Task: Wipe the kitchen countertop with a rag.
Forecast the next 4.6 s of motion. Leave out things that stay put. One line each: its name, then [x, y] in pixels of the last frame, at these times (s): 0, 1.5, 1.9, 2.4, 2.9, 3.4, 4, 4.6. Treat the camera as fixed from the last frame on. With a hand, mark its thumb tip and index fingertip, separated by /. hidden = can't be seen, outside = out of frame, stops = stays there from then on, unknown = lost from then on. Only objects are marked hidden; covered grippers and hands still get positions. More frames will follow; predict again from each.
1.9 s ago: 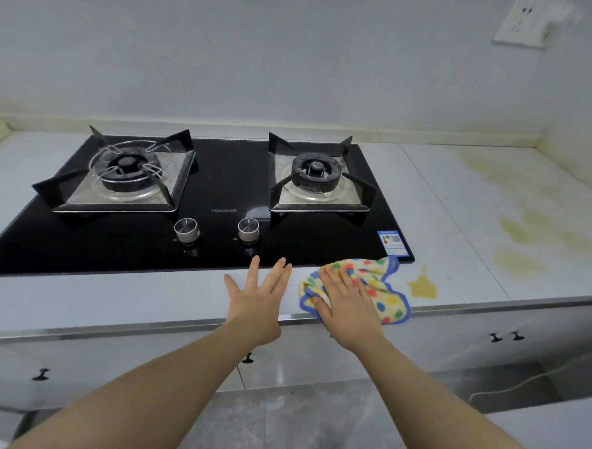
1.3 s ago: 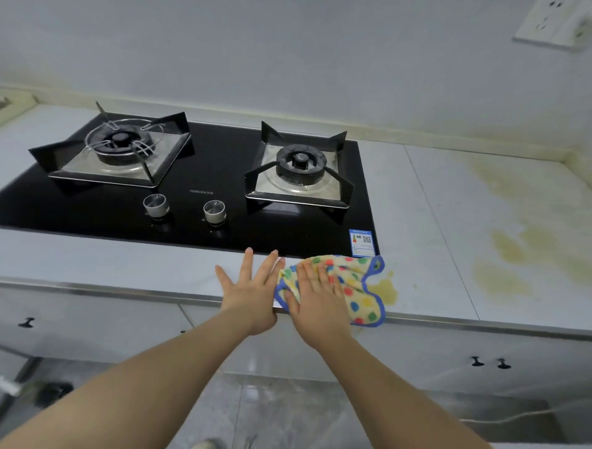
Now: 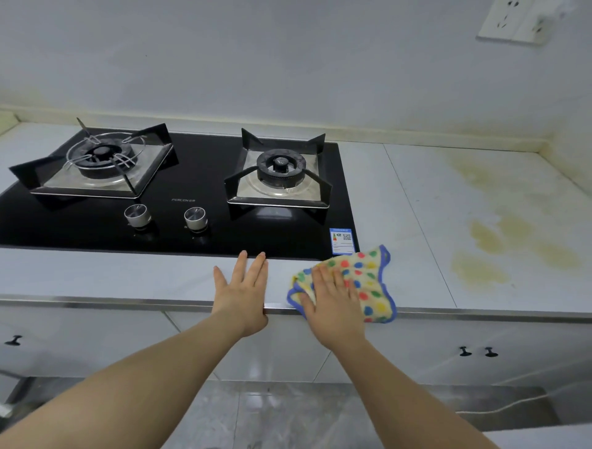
polka-dot rag with blue trim: [346, 286] [452, 285] [454, 284] [488, 289] [543, 285] [562, 285] [557, 278] outside
left hand: [263, 306]/[264, 256] [375, 323]/[374, 252] [403, 297]/[410, 238] [423, 289]/[434, 236] [446, 279]/[446, 232] [458, 273]/[453, 227] [456, 273]/[452, 230] [461, 237]/[448, 207]
right hand: [302, 288]/[315, 261] [402, 282]/[413, 262] [423, 267]/[416, 288] [459, 269]/[493, 268] [501, 263]/[533, 260] [524, 265]/[542, 264] [519, 263]/[526, 249] [560, 244]/outside

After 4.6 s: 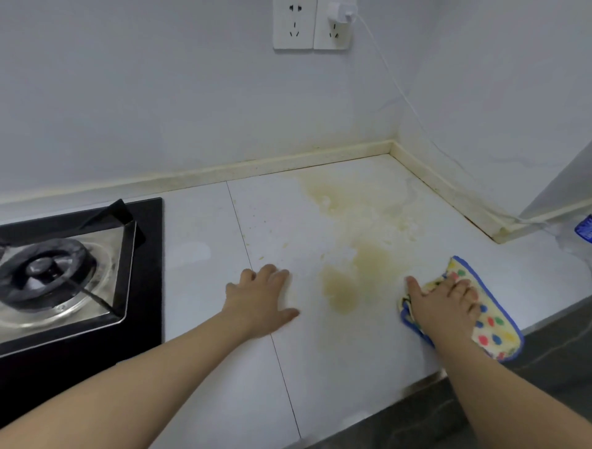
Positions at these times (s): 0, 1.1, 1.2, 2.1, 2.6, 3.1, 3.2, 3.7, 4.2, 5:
polka-dot rag with blue trim: [464, 311] [321, 297] [332, 290] [286, 276] [240, 282] [231, 279] [277, 259] [305, 238] [289, 215] [281, 204]
left hand: [301, 311]/[288, 267] [260, 332]/[228, 263] [255, 333]/[228, 264] [183, 293]/[184, 266] [158, 290]/[165, 269] [164, 282]/[164, 254] [175, 279]/[177, 249] [210, 249]/[204, 232] [207, 249]/[199, 229] [207, 250]/[199, 231]
right hand: [411, 277]/[458, 276] [270, 306]/[286, 265] [286, 285]/[299, 258] [239, 277]/[253, 252] [185, 293]/[201, 266] [188, 290]/[194, 265] [240, 258]/[249, 236] [273, 233]/[281, 216] [261, 212]/[267, 195] [257, 201]/[262, 187]

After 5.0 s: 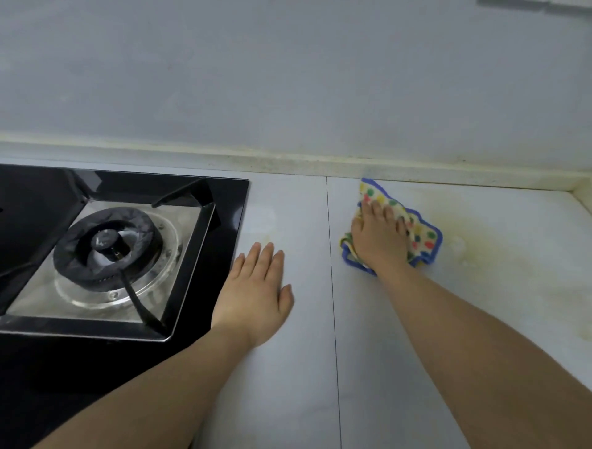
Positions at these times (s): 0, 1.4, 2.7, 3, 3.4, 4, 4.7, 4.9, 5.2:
polka-dot rag with blue trim: [391, 230] outside outside outside outside outside [553, 255] [565, 258] [550, 273]
left hand: [287, 283]/[280, 241] [423, 325]/[414, 283] [455, 352]/[431, 254] [457, 347]/[433, 256] [462, 332]/[439, 243] [452, 317]/[434, 235] [452, 320]/[431, 237] [452, 319]/[431, 237] [452, 320]/[430, 232]
right hand: [361, 218]/[370, 198] [575, 402]/outside [554, 299]/[577, 281] outside [569, 287]/[582, 267] [538, 259]/[554, 245] [518, 239]/[512, 218] [514, 240]/[513, 224] [511, 250]/[511, 232]

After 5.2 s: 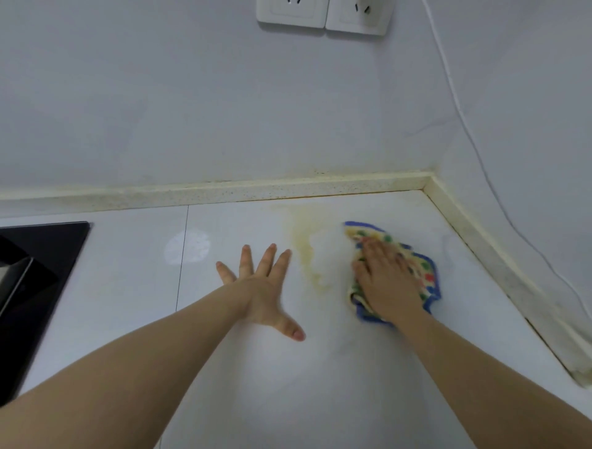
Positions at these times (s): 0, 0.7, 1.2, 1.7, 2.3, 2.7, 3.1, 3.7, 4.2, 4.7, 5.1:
polka-dot rag with blue trim: [393, 273] [349, 286] [329, 245] [295, 222] [351, 251] [276, 274] [181, 280] [139, 281] [295, 358] outside outside
left hand: [303, 342]/[288, 250] [261, 335]/[248, 247] [258, 337]/[247, 250] [262, 336]/[247, 247] [220, 283]/[212, 238] [133, 280]/[132, 248] [66, 272]/[72, 245] [42, 281]/[49, 253] [88, 328]/[112, 295] [20, 405]/[61, 351] outside
right hand: [355, 258]/[365, 237] [302, 268]/[329, 244] [290, 237]/[303, 215] [260, 211]/[258, 200] [309, 242]/[322, 224] [234, 265]/[249, 240] [121, 288]/[128, 253] [82, 289]/[90, 258] [251, 340]/[275, 305] outside/[74, 425] outside

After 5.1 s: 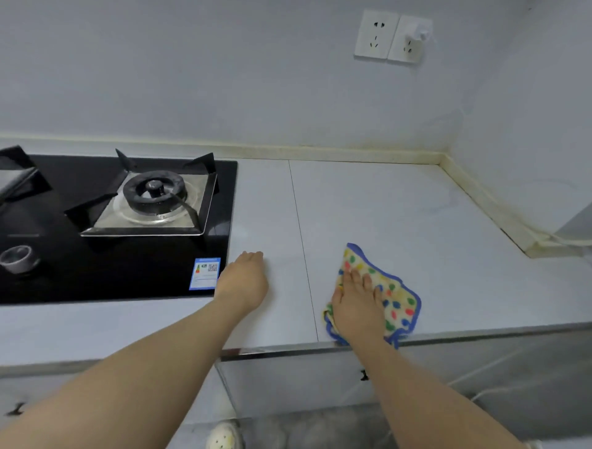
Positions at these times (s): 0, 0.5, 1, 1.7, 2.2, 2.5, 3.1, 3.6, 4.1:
polka-dot rag with blue trim: [374, 298] [240, 337] outside hidden hidden hidden hidden hidden hidden
left hand: [250, 268]/[256, 250] [128, 313]/[140, 282] outside unknown
right hand: [341, 285]/[348, 264] [196, 334]/[195, 306] outside unknown

